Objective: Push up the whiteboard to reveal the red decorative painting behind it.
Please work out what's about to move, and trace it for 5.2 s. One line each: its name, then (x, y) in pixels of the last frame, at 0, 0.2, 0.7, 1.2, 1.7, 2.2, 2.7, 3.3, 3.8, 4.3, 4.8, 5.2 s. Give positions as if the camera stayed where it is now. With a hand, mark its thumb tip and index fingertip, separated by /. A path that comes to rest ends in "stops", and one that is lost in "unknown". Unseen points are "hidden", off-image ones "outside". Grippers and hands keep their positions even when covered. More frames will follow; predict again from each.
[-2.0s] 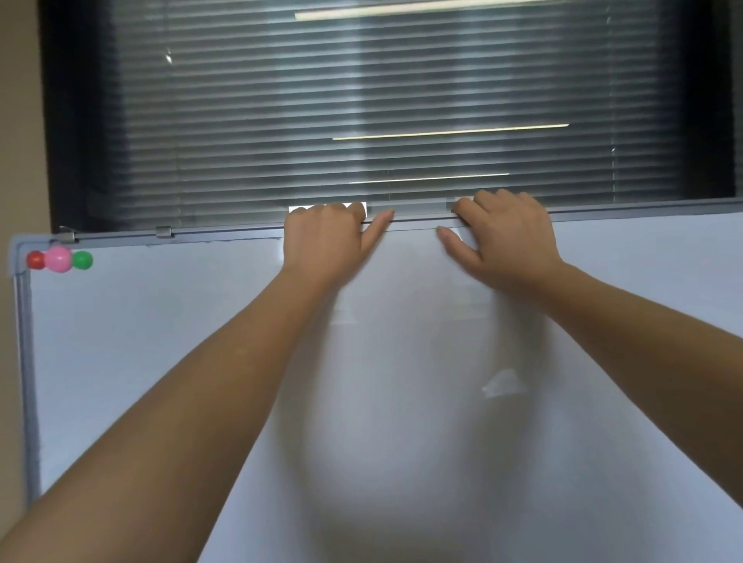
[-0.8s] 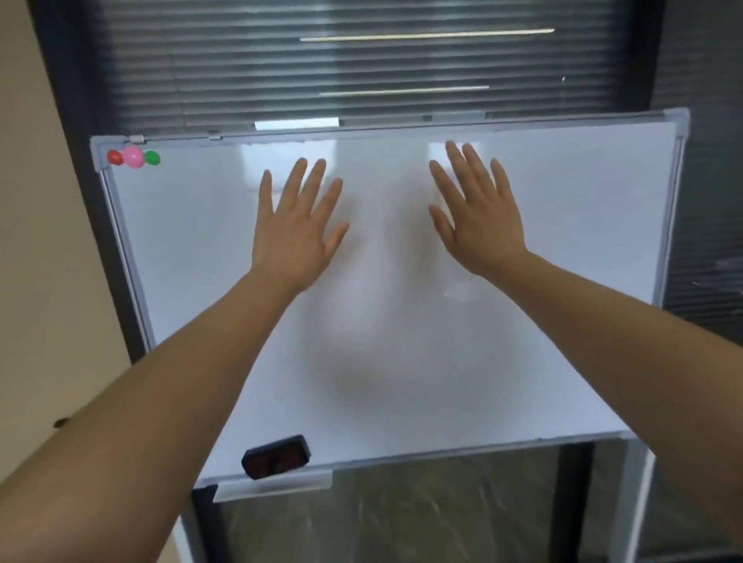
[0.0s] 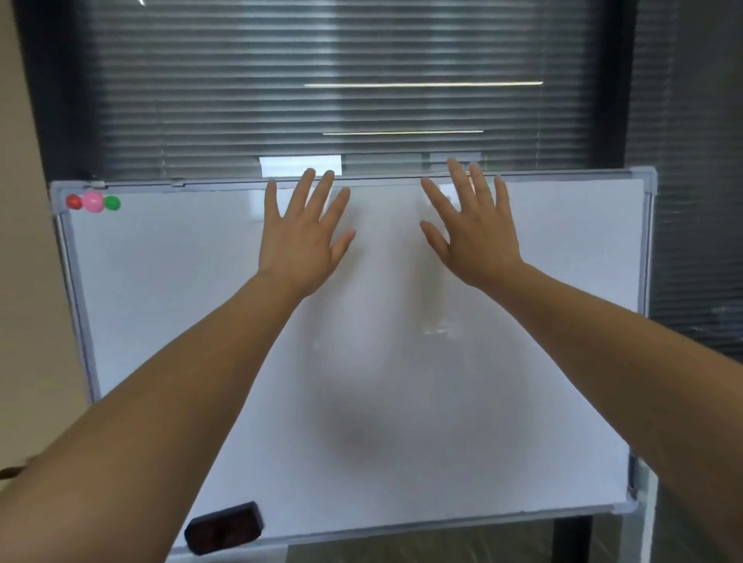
large framed whiteboard: (366, 358) (366, 358) (388, 336) (378, 329) (361, 324) (318, 328) (237, 337) (109, 354) outside outside outside outside
left hand: (350, 226)/(343, 180) (363, 197)/(355, 157) (365, 172)/(342, 179) (335, 172)/(315, 183) (317, 174)/(295, 179) (251, 168)/(233, 175) (142, 167)/(126, 179) outside outside outside outside outside
right hand: (425, 220)/(431, 182) (420, 193)/(429, 154) (421, 172)/(439, 175) (388, 168)/(418, 180) (368, 163)/(403, 177) (305, 167)/(344, 182) (203, 167)/(252, 185) (59, 165)/(128, 182) outside outside outside outside

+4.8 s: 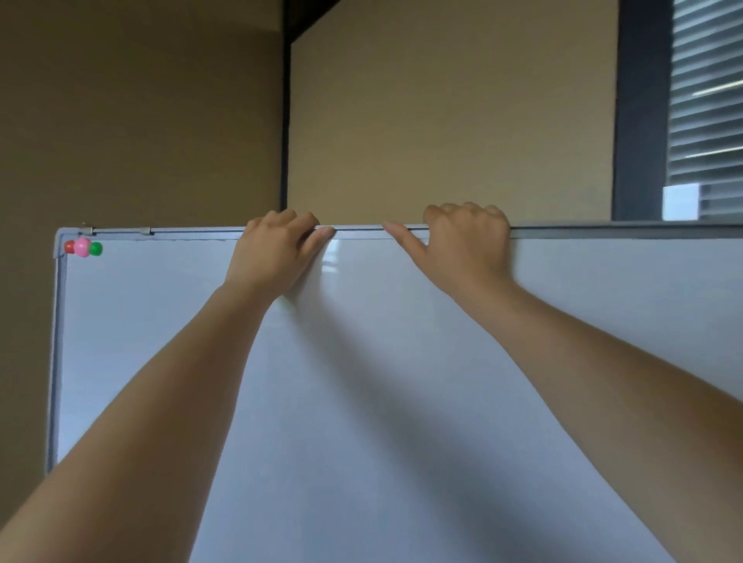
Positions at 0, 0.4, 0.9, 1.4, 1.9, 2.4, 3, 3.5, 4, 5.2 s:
large framed whiteboard: (389, 424) (275, 422) (129, 409) (24, 405) outside outside outside outside outside outside
left hand: (326, 227)/(305, 238) (225, 228)/(214, 234) (79, 224)/(87, 232) outside outside outside outside outside outside outside
right hand: (394, 218)/(439, 239) (290, 219)/(339, 236) (152, 219)/(197, 237) (47, 215)/(114, 234) (14, 219)/(79, 233) outside/(29, 238) outside outside outside outside

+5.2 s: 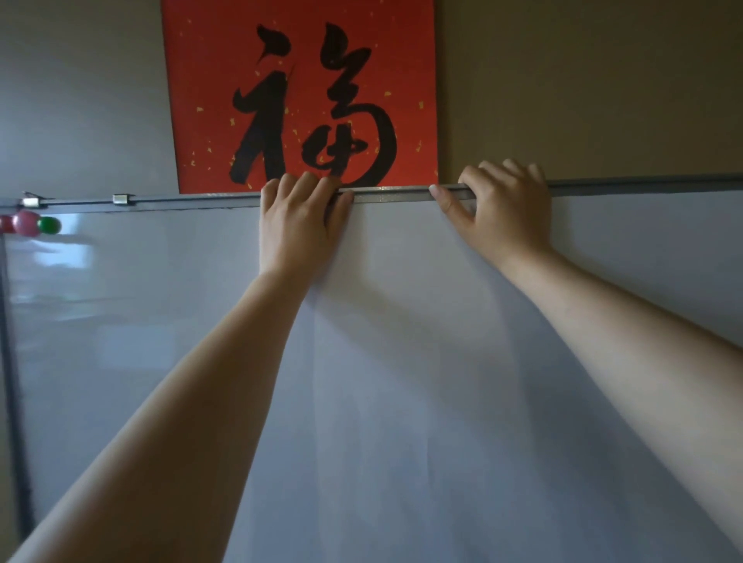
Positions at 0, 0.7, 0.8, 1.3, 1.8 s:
large framed whiteboard: (395, 400) (390, 412) (390, 412) (389, 414) (390, 419)

